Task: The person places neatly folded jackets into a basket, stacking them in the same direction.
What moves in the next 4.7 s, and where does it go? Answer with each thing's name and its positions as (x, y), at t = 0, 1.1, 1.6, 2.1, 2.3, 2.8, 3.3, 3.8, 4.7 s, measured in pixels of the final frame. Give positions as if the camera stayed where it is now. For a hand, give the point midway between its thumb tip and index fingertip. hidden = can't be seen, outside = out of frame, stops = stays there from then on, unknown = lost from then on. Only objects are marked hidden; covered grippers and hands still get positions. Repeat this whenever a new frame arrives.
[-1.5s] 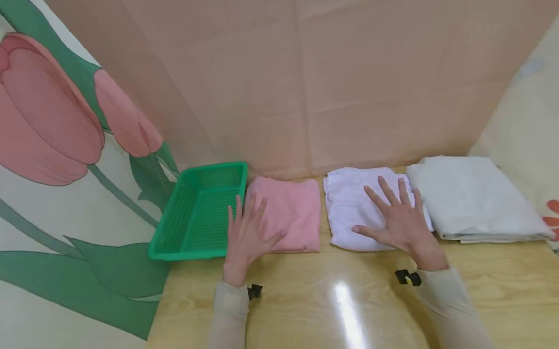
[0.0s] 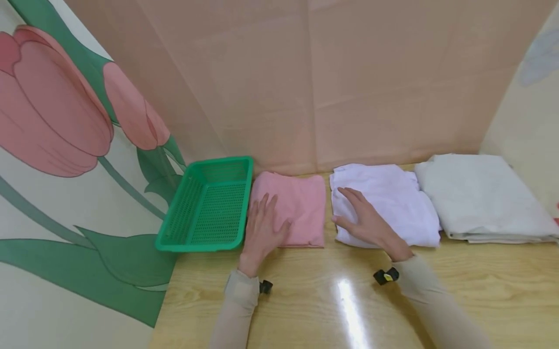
folded pink jacket: (289, 210) (290, 210) (293, 216) (296, 220) (297, 219) (299, 219) (299, 216) (298, 207) (281, 191)
left hand: (293, 208) (278, 206) (283, 208) (289, 210) (288, 210) (288, 212) (286, 208) (286, 197) (266, 178)
right hand: (345, 203) (327, 209) (327, 209) (326, 211) (328, 211) (330, 211) (331, 206) (334, 197) (318, 179)

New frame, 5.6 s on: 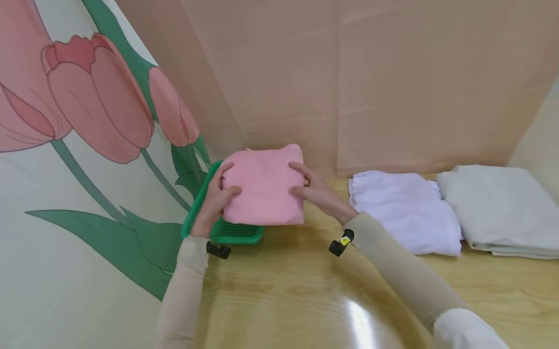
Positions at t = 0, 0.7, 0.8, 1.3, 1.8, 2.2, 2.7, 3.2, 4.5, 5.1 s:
folded pink jacket: (263, 186) (240, 187) (237, 187) (231, 194) (229, 201) (232, 203) stops
left hand: (247, 175) (224, 175) (222, 175) (216, 181) (219, 191) (228, 195) (228, 196) (222, 190) (255, 187) (278, 189)
right hand: (299, 177) (275, 177) (272, 178) (265, 184) (261, 192) (261, 193) (263, 194) (264, 191) (309, 182) (340, 183)

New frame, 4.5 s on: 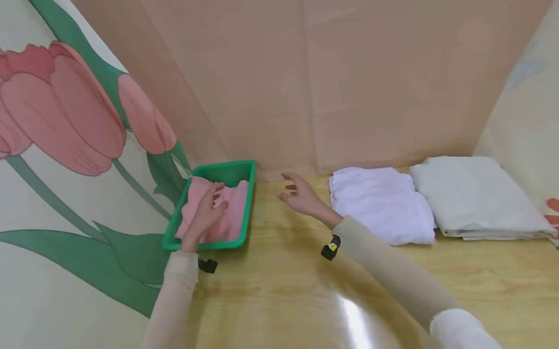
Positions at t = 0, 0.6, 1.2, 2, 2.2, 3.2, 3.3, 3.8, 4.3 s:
folded lavender jacket: (381, 206) (381, 206) (381, 206) (381, 206) (381, 206) (381, 206) (381, 206) (372, 206) (367, 208)
left hand: (236, 191) (259, 192) (281, 193) (315, 200) (319, 200) (343, 203) (345, 204) (352, 206) (349, 208)
right hand: (290, 183) (319, 183) (346, 183) (379, 182) (386, 183) (409, 198) (409, 199) (404, 203) (397, 204)

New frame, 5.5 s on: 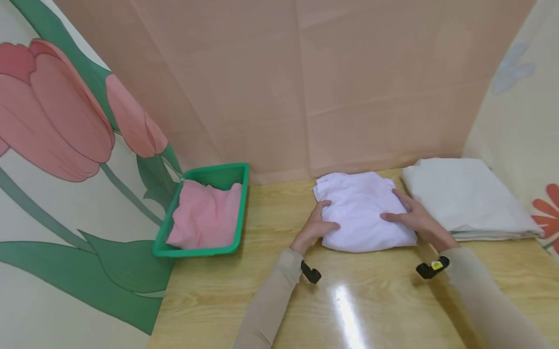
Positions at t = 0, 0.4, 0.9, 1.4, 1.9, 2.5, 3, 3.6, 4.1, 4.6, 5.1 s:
folded lavender jacket: (363, 212) (364, 215) (364, 216) (364, 218) (362, 216) (356, 209) (339, 205) (315, 202) (298, 198) (277, 195) (250, 194)
left hand: (346, 214) (351, 211) (350, 212) (347, 212) (343, 208) (335, 200) (318, 194) (295, 191) (276, 188) (256, 185) (231, 184)
right hand: (398, 200) (398, 203) (396, 208) (395, 209) (396, 205) (390, 198) (376, 192) (353, 187) (335, 184) (316, 180) (288, 178)

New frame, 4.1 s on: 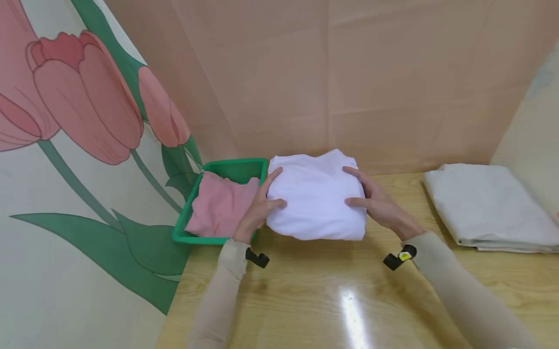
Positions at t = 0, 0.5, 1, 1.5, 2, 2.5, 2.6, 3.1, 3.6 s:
folded lavender jacket: (316, 196) (296, 192) (269, 189) (244, 188) (227, 187) (219, 190) (219, 192) (221, 199) (222, 203)
left hand: (294, 185) (275, 181) (250, 178) (225, 177) (210, 176) (201, 177) (200, 180) (206, 190) (211, 196)
right hand: (353, 184) (334, 180) (306, 175) (280, 175) (263, 174) (254, 177) (252, 179) (253, 188) (251, 189)

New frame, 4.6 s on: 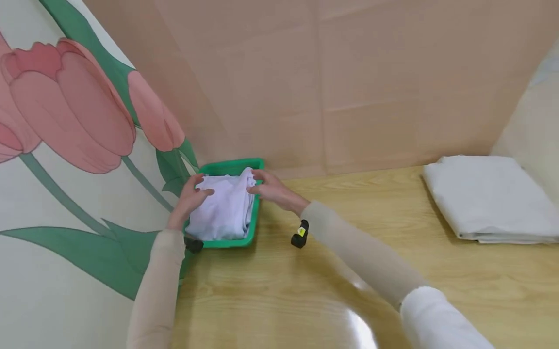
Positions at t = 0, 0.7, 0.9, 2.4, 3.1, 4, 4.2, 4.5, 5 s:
left hand: (219, 182) (254, 178) (263, 175) (336, 174) (371, 170) (412, 184) (426, 186) (445, 197) (461, 209)
right hand: (260, 180) (311, 175) (328, 172) (442, 159) (500, 147) (557, 173) (557, 184) (552, 197) (548, 201)

